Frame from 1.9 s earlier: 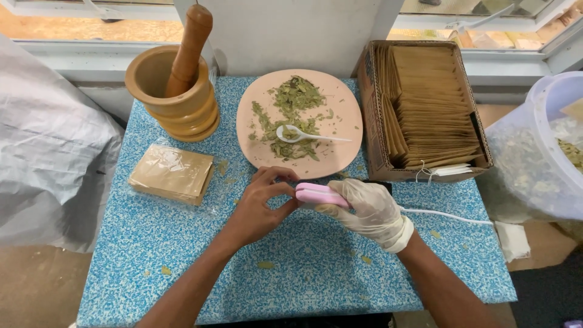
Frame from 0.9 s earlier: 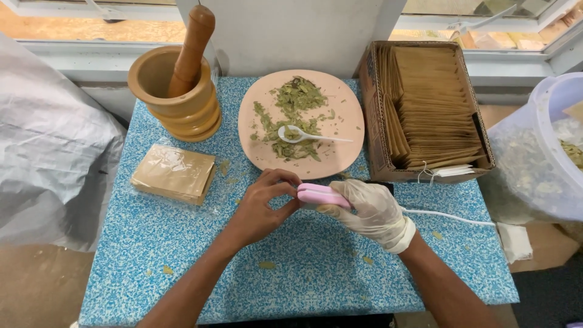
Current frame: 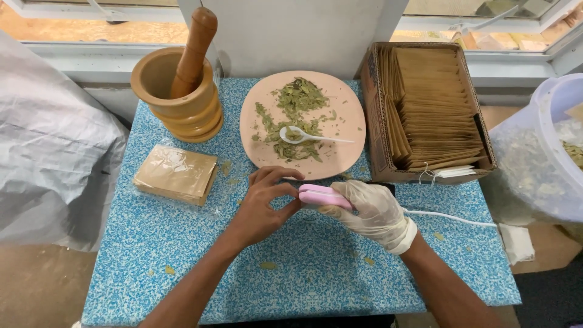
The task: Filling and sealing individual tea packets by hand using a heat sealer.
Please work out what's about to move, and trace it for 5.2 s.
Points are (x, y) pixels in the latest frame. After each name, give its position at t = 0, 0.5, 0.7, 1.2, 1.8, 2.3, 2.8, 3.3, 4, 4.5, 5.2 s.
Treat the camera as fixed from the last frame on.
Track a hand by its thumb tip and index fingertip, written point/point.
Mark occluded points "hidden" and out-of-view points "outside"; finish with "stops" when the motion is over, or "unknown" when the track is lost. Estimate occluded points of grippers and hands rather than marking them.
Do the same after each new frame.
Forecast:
pink heat sealer: (332, 197) (332, 197) (331, 197) (331, 198) (389, 199) (440, 223) (452, 230) stops
white tea bag: (309, 206) (309, 206) (308, 206) (309, 207) (311, 187) (308, 185) (308, 185) (306, 180) (303, 190) (273, 165) (201, 139)
left hand: (307, 202)/(303, 201) (307, 201)/(303, 200) (307, 201)/(304, 201) (307, 201)/(303, 201) (300, 191)/(296, 193) (299, 190)/(298, 185) (298, 186)/(297, 186) (295, 186)/(294, 184) (306, 211)/(306, 196) (277, 173)/(274, 171) (194, 157)/(206, 137)
right hand: (323, 203)/(330, 186) (323, 204)/(330, 188) (324, 203)/(331, 188) (323, 204)/(330, 187) (371, 220)/(389, 172) (428, 237)/(436, 198) (353, 222)/(378, 162) (311, 180)/(314, 175) (308, 189)/(310, 185) (301, 184)/(302, 170) (209, 181)/(218, 180)

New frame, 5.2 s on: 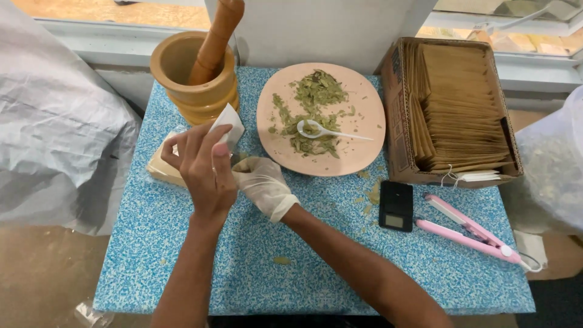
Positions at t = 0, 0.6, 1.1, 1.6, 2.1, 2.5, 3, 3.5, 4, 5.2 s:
white tea bag: (228, 127) (225, 126) (225, 125) (275, 142) (315, 175) (312, 176) (316, 180) (314, 181) (318, 181) (313, 186)
brown paper envelope: hidden (233, 159) (238, 162) (309, 190) (318, 211) (314, 213) (314, 213) (314, 211) (315, 212) (319, 211)
left hand: (222, 146)/(231, 126) (217, 143)/(229, 125) (218, 146)/(227, 123) (281, 157)/(278, 142) (319, 183)/(316, 180) (313, 183)/(309, 181) (318, 188)/(313, 189) (318, 190)/(310, 191) (320, 192)/(315, 191) (320, 198)/(314, 196)
right hand: (225, 170)/(233, 170) (228, 164)/(233, 164) (236, 171)/(244, 171) (333, 176)/(331, 177) (329, 183)/(325, 180) (323, 187)/(323, 182) (327, 189)/(325, 188) (325, 191)/(324, 185) (323, 192)/(323, 184) (327, 191)/(324, 191)

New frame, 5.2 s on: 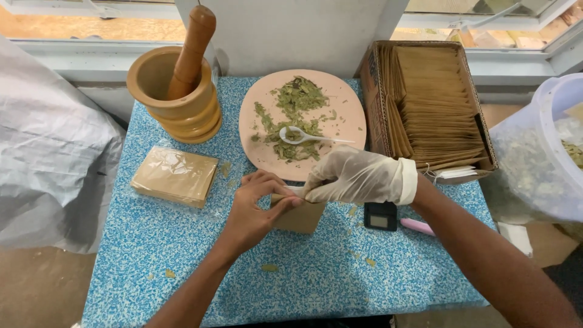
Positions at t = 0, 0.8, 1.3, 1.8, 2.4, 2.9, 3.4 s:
white tea bag: (293, 190) (276, 166) (282, 170) hidden hidden hidden (260, 130)
brown paper envelope: (300, 214) (310, 186) (288, 157) (301, 146) (296, 151) (297, 147) (308, 165)
left hand: (300, 202)/(295, 200) (276, 178)/(273, 169) (298, 183)/(284, 176) (295, 184)/(291, 181) (290, 183)/(290, 187) (291, 185)/(289, 188) (319, 199)/(277, 139)
right hand: (306, 194)/(304, 194) (318, 178)/(334, 183) (305, 182)/(309, 178) (304, 183)/(302, 174) (299, 180)/(300, 173) (300, 185)/(291, 173) (323, 168)/(326, 160)

